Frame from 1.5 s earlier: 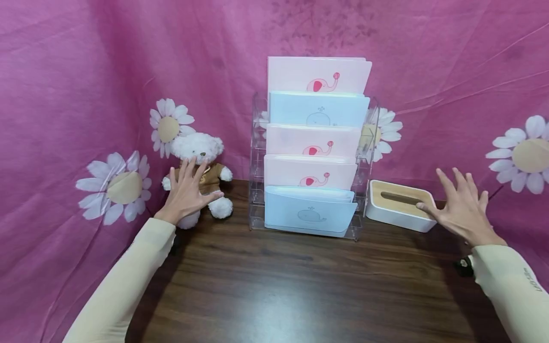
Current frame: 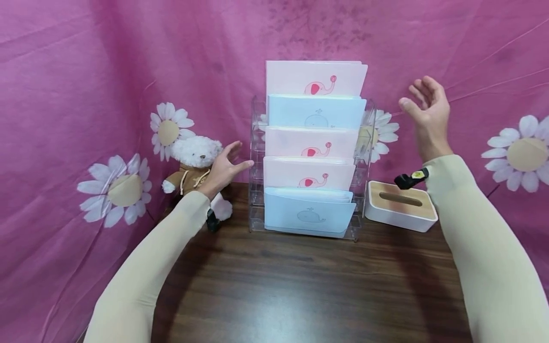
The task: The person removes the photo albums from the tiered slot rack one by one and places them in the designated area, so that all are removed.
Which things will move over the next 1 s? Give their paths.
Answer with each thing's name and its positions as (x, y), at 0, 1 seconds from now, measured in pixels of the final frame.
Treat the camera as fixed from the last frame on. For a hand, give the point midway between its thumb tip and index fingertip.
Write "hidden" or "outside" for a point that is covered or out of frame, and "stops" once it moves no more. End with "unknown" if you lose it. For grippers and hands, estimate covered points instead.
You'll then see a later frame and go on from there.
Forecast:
left hand: (250, 151) (259, 144)
right hand: (421, 86) (373, 71)

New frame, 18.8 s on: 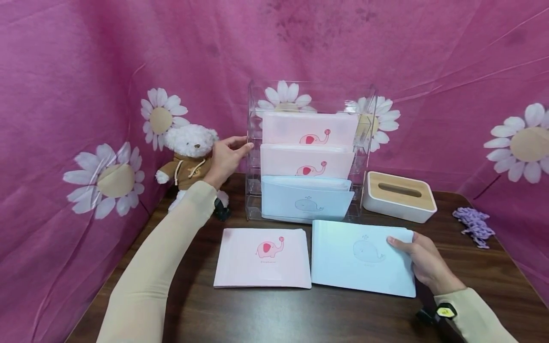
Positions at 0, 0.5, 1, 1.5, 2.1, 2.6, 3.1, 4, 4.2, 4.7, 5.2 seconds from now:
right hand: (395, 238) (394, 240) (393, 237) (397, 229) (442, 176) (443, 91) (370, 90) (346, 107) (341, 112) (339, 121) (340, 122)

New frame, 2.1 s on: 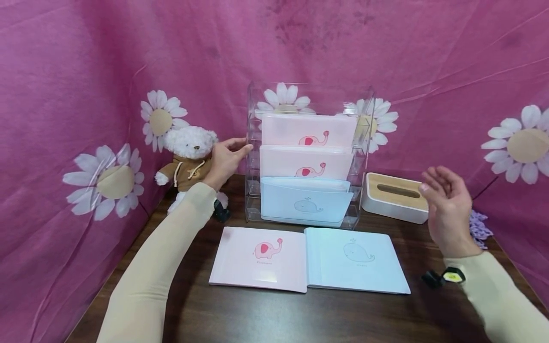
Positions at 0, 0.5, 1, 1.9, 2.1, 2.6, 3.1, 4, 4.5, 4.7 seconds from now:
right hand: (440, 176) (441, 93) (368, 92) (345, 109) (340, 114) (338, 123) (339, 123) (339, 120) (344, 112) (348, 106)

